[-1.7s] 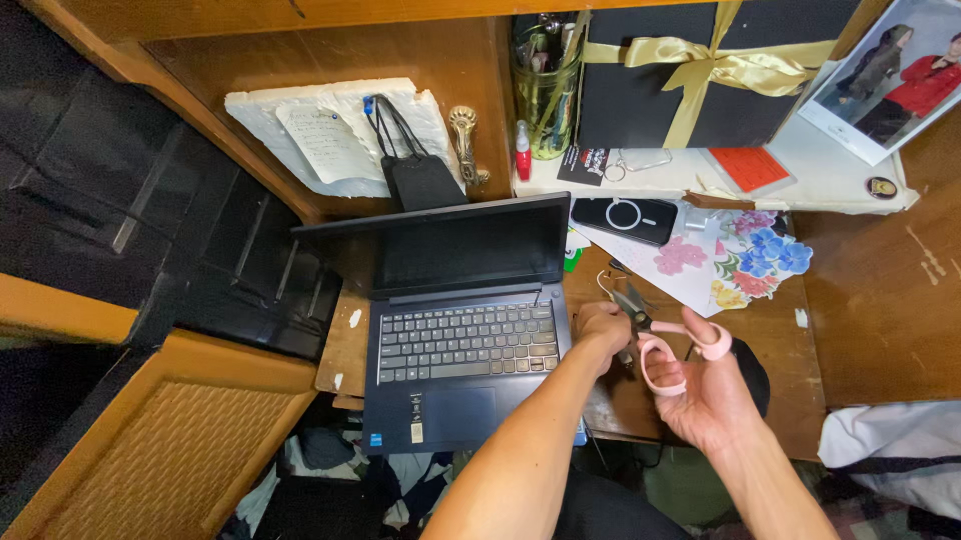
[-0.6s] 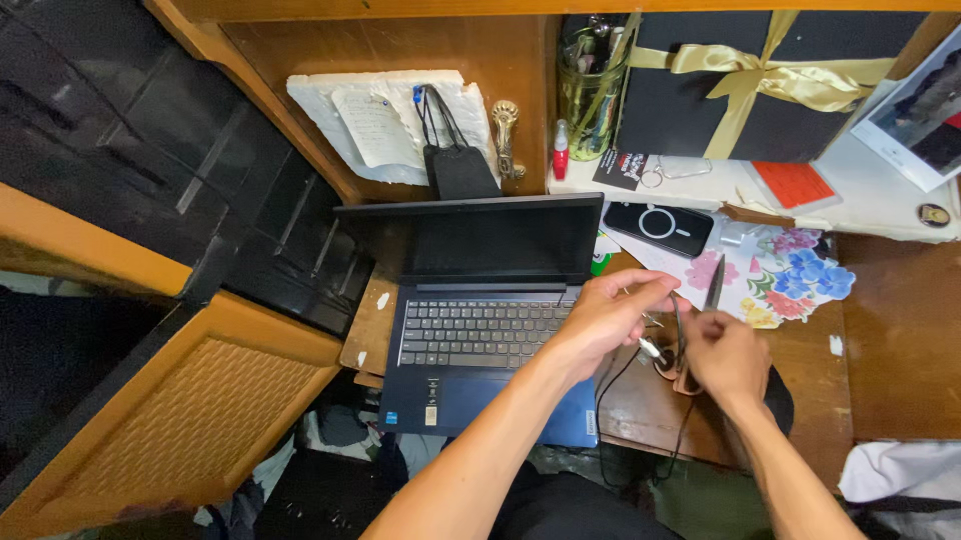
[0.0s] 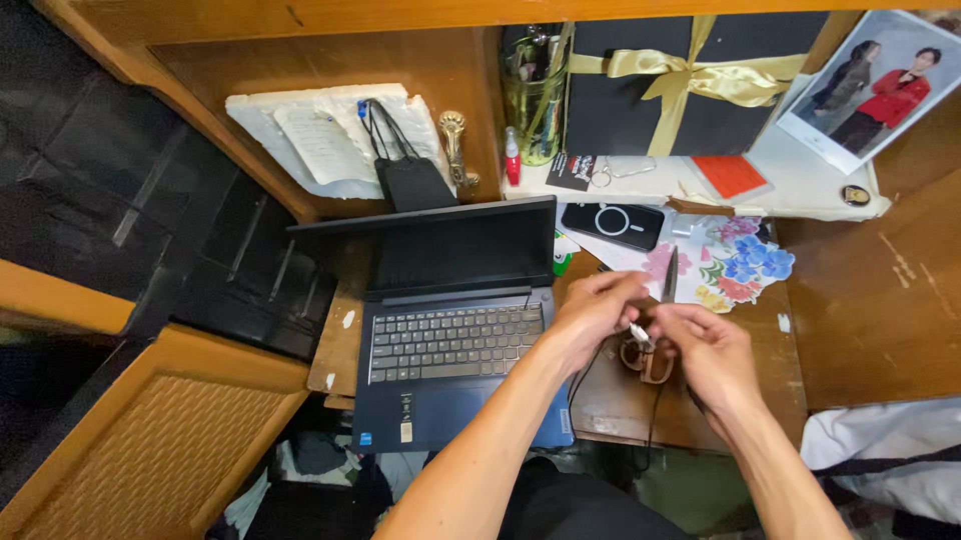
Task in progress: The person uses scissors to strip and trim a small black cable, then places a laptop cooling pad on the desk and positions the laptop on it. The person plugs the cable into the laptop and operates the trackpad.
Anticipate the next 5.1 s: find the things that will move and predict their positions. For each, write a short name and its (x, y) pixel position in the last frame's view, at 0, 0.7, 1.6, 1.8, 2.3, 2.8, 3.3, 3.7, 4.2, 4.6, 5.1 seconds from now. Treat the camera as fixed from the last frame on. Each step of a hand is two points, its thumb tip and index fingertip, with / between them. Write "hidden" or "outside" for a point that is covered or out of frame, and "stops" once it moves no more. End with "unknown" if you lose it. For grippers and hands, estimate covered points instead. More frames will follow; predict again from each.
thin black cable: (580, 382) (647, 403) (662, 374) (648, 384) (626, 399) (629, 411) (631, 412) (632, 413) (622, 415) (592, 445) (641, 444)
short white USB cable piece: (638, 332) (601, 284) hidden hidden hidden hidden hidden hidden (592, 318) stops
left hand: (637, 284)/(649, 282) (623, 326)/(617, 302) (713, 260)/(721, 219) (703, 266)/(710, 236) (703, 283)/(714, 253) (720, 293)/(723, 263) (718, 296)/(722, 267) (719, 291)/(719, 269) (701, 306)/(716, 278) (695, 303)/(704, 282) (707, 285)/(709, 256)
right hand: (663, 317)/(653, 314) (745, 314)/(735, 315) (743, 239)/(729, 230) (712, 248)/(704, 237) (724, 265)/(711, 249) (735, 266)/(718, 250) (727, 265)/(723, 253) (729, 270)/(733, 251) (731, 284)/(725, 272) (719, 286)/(721, 262) (728, 289)/(742, 267)

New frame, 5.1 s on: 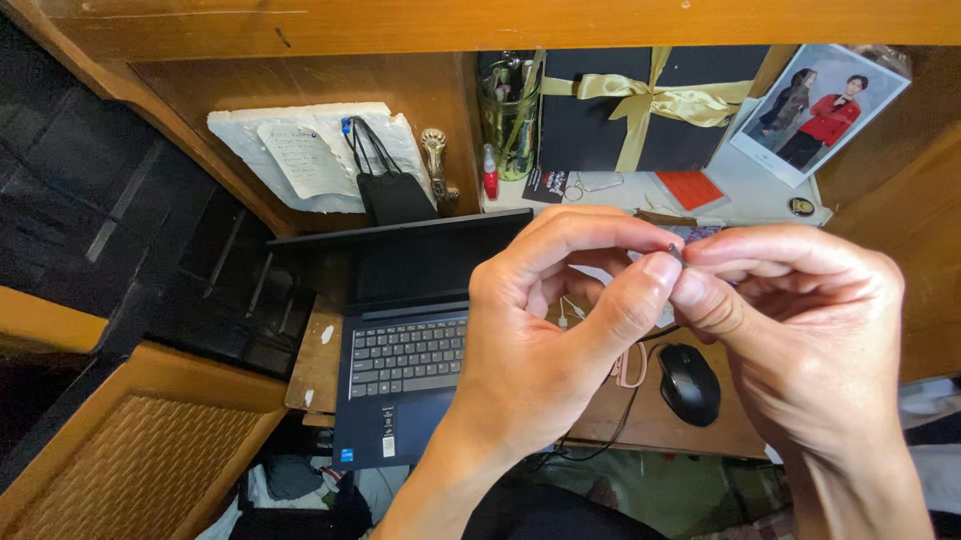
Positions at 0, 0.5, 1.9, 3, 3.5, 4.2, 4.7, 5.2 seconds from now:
thin black cable: (616, 430) (619, 430) (590, 441) (514, 426) (501, 432) (506, 431) (507, 387) (542, 312)
left hand: (666, 276)/(667, 251) (678, 287)/(674, 262) (608, 279)/(610, 261) (565, 280)/(566, 265) (548, 290)/(548, 273) (548, 288)/(548, 268) (558, 206)/(558, 185) (603, 116)/(611, 89)
right hand: (688, 285)/(699, 264) (687, 280)/(697, 257) (625, 244)/(639, 227) (620, 274)/(600, 266) (600, 278)/(577, 286) (602, 274)/(580, 287) (619, 196)/(599, 226) (664, 112)/(629, 162)

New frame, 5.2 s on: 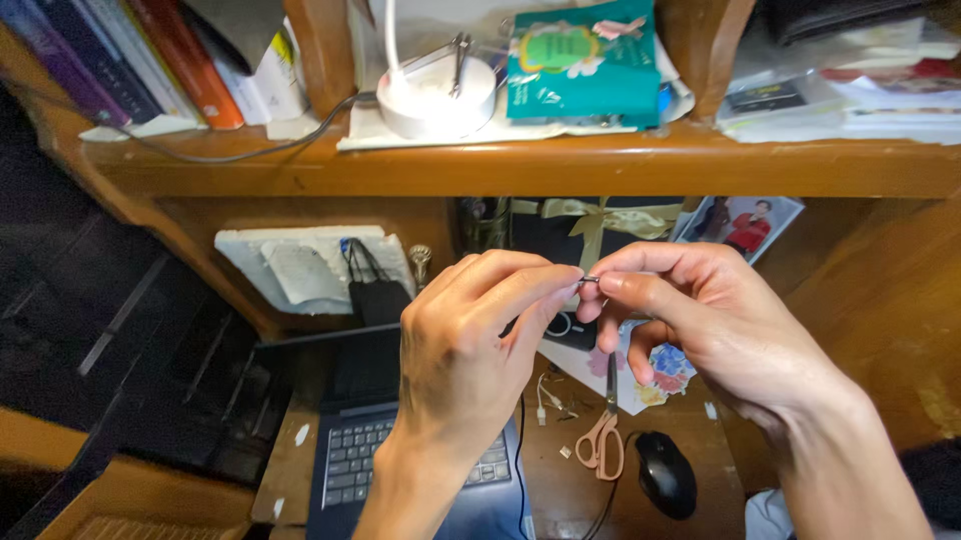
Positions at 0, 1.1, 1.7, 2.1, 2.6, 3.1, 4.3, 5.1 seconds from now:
thin black cable: (521, 442) (531, 419) (517, 442) (525, 428) (500, 460) (495, 475) (508, 512) (527, 495)
left hand: (562, 288)/(566, 273) (571, 258)/(584, 234) (538, 282)/(563, 260) (553, 291)/(563, 270) (517, 300)/(527, 289) (498, 311)/(516, 315) (584, 300)/(578, 289) (592, 322)/(593, 295)
right hand: (609, 276)/(587, 309) (621, 248)/(595, 266) (597, 271)/(580, 296) (594, 281)/(576, 297) (555, 302)/(551, 321) (549, 323)/(536, 339) (623, 306)/(626, 281) (620, 303)/(616, 307)

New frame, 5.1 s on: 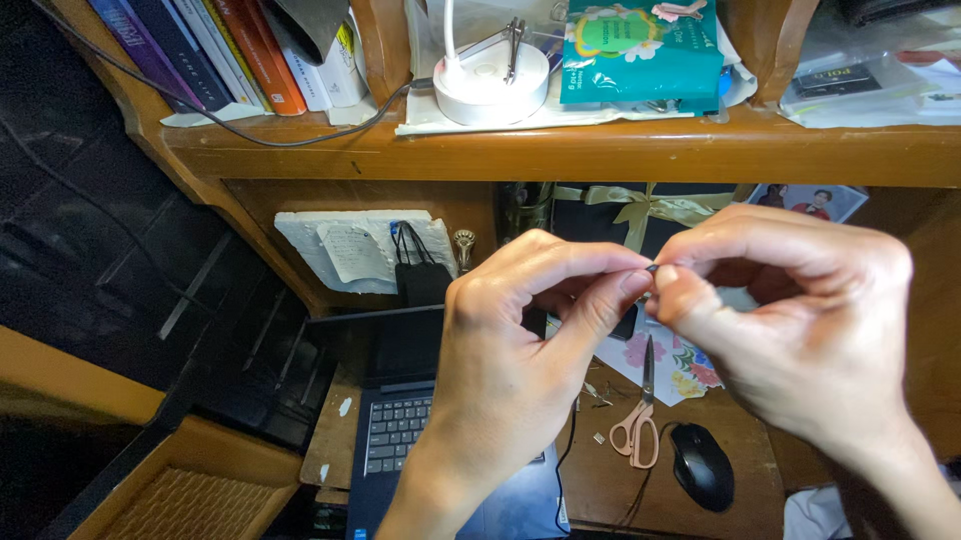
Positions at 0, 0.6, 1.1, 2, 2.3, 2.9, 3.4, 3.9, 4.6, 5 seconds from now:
pink-handled scissors: (646, 401) (646, 401) (643, 399) (643, 398) (654, 400) (627, 391) (606, 404) (587, 387) (594, 402) (630, 417)
thin black cable: (566, 450) (564, 448) (540, 468) (563, 487) (580, 470) (544, 504) (529, 526) (521, 513) (520, 529) (522, 506)
left hand: (638, 284)/(640, 259) (626, 274)/(628, 258) (557, 398)/(563, 392) (577, 446)/(579, 438) (595, 421)/(599, 419) (626, 377)/(630, 372) (591, 373)/(592, 369) (559, 362)/(563, 359) (571, 378)/(576, 375) (561, 371)/(568, 366)
right hand: (666, 272)/(661, 277) (676, 267)/(653, 270) (616, 444)/(625, 434) (624, 424)/(651, 414) (641, 439)/(640, 408) (618, 469)/(625, 405) (624, 454)/(631, 421) (613, 455)/(614, 400) (585, 407)/(593, 385) (615, 391)/(610, 390)

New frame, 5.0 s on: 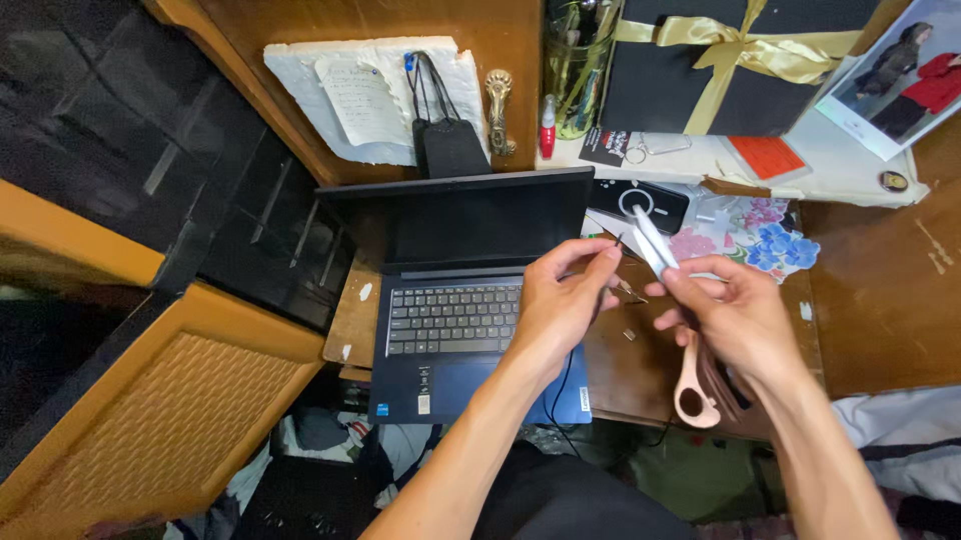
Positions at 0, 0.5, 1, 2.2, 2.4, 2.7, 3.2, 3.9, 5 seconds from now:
pink-handled scissors: (683, 307) (661, 329) (662, 336) (663, 336) (664, 329) (665, 330) (670, 337) (656, 347) (661, 346)
thin black cable: (560, 390) (553, 389) (551, 387) (548, 395) (548, 398) (545, 401) (547, 400) (545, 412) (546, 412)
left hand: (615, 251)/(621, 248) (607, 261)/(617, 252) (599, 259)/(607, 250) (609, 285)/(612, 272) (612, 291)/(617, 290) (612, 286)/(614, 294) (618, 276)/(622, 287) (598, 279)/(614, 285) (619, 270)/(620, 263)
right hand: (672, 278)/(665, 277) (647, 301)/(639, 288) (645, 303)/(634, 278) (628, 299)/(624, 265) (626, 289)/(625, 258) (624, 286)/(619, 256) (643, 267)/(607, 290) (647, 261)/(614, 303) (648, 258)/(619, 293)

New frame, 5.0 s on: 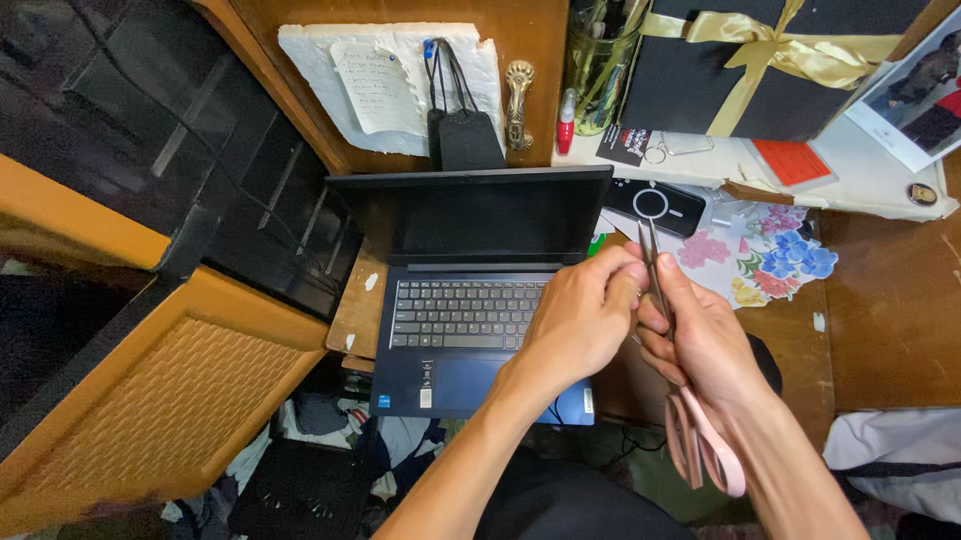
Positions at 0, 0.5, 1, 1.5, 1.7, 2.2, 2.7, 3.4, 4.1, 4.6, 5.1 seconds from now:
thin black cable: (556, 409) (561, 409) (567, 403) (568, 394) (567, 393) (574, 392) (563, 382) (564, 382) (547, 387) stops
left hand: (638, 268)/(638, 262) (640, 263)/(646, 257) (646, 265)/(643, 258) (642, 268)/(647, 258) (645, 261)/(651, 254) (645, 264)/(651, 271) (641, 273)/(636, 267) (639, 263)/(639, 280) (633, 261)/(631, 286) (640, 260)/(646, 296) (633, 266)/(633, 278)
right hand: (668, 258)/(635, 292) (665, 265)/(630, 278) (666, 264)/(631, 287) (667, 268)/(636, 289) (668, 267)/(634, 285) (662, 270)/(629, 259) (660, 276)/(625, 277) (662, 276)/(626, 280) (664, 273)/(629, 289) (664, 278)/(629, 288) (658, 281)/(622, 298)

